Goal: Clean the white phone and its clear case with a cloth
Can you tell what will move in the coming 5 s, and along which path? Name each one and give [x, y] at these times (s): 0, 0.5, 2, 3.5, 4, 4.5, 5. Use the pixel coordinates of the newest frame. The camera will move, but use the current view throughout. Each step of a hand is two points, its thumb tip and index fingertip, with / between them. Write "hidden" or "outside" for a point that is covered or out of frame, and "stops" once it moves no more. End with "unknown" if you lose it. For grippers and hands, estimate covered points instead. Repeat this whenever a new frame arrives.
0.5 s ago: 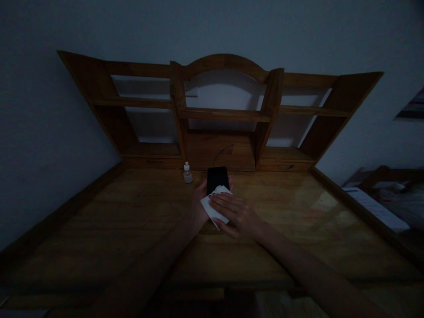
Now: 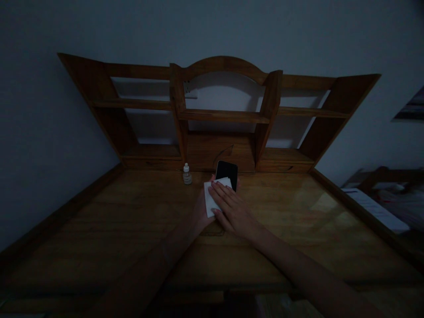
white smartphone: [225, 183] [232, 204] [217, 188] [216, 188] [217, 188] [223, 187] [227, 189]
white cleaning cloth: [216, 195] [236, 179] [220, 199] [246, 188] [254, 184] stops
left hand: [216, 186]/[222, 176] [229, 190]/[237, 189] [212, 180]/[222, 184] [208, 178]/[219, 177] [215, 179]/[219, 181] [226, 184]/[227, 176] [229, 189]/[225, 176]
right hand: [216, 212]/[209, 189] [236, 189]/[232, 170] [219, 221]/[213, 196] [251, 185]/[250, 196] [263, 175]/[259, 179] [259, 177]/[253, 179] [257, 175]/[252, 179]

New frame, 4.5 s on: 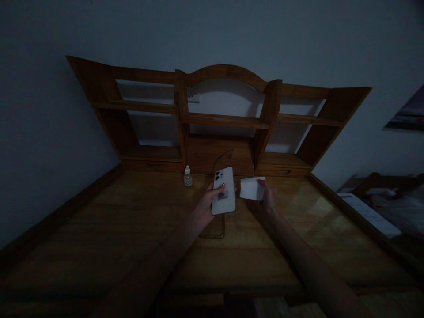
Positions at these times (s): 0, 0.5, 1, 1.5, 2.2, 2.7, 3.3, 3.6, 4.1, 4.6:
white smartphone: [223, 190] [228, 192] [229, 194] [231, 194] [231, 194] [233, 194] [216, 182] [222, 182] [231, 192] [235, 197]
white cleaning cloth: [252, 188] [251, 188] [254, 182] [238, 180] [236, 180] [237, 179] [225, 196] [221, 197] [234, 182] [242, 179]
left hand: [227, 187]/[227, 179] [230, 192]/[225, 179] [225, 186]/[225, 180] [225, 186]/[228, 182] [225, 186]/[233, 187] [238, 206]/[235, 189] [210, 179]/[218, 177] [213, 181]/[223, 181] [220, 182]/[234, 182] [224, 184]/[241, 188]
right hand: [258, 180]/[252, 183] [257, 179]/[252, 183] [262, 176]/[254, 181] [242, 188]/[235, 178] [237, 191]/[233, 176] [238, 192]/[235, 174] [227, 208]/[217, 192] [225, 210]/[214, 193] [234, 196]/[228, 179] [241, 190]/[237, 173]

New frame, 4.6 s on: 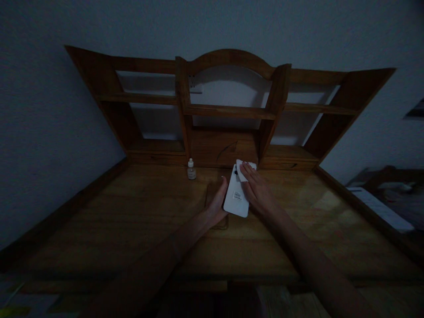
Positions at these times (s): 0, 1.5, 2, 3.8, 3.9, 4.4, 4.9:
white smartphone: [238, 190] [232, 184] [226, 180] [227, 182] [225, 181] [223, 180] [230, 181]
white cleaning cloth: [246, 171] [226, 184] [220, 193] [222, 198] [222, 198] [230, 191] [235, 180]
left hand: [227, 177]/[245, 181] [219, 175]/[233, 176] [209, 173]/[228, 176] [214, 175]/[228, 177] [212, 176]/[227, 178] [209, 175]/[227, 173] [221, 174]/[233, 172]
right hand: [245, 183]/[241, 165] [230, 197]/[222, 180] [228, 205]/[215, 190] [231, 209]/[214, 200] [232, 210]/[215, 201] [237, 206]/[222, 200] [242, 193]/[230, 182]

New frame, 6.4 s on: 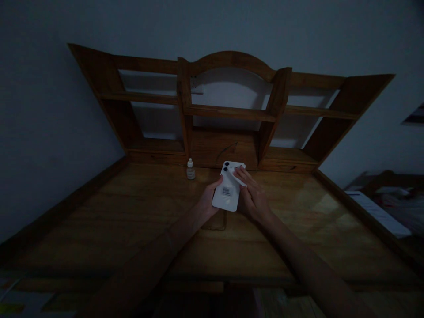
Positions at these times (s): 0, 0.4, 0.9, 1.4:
white smartphone: [228, 185] [226, 183] [224, 181] [222, 178]
white cleaning cloth: [237, 174] [232, 179] [225, 188] [223, 196]
right hand: [243, 187]/[235, 173] [238, 191]/[229, 178] [234, 200]/[222, 187] [230, 210]/[215, 198]

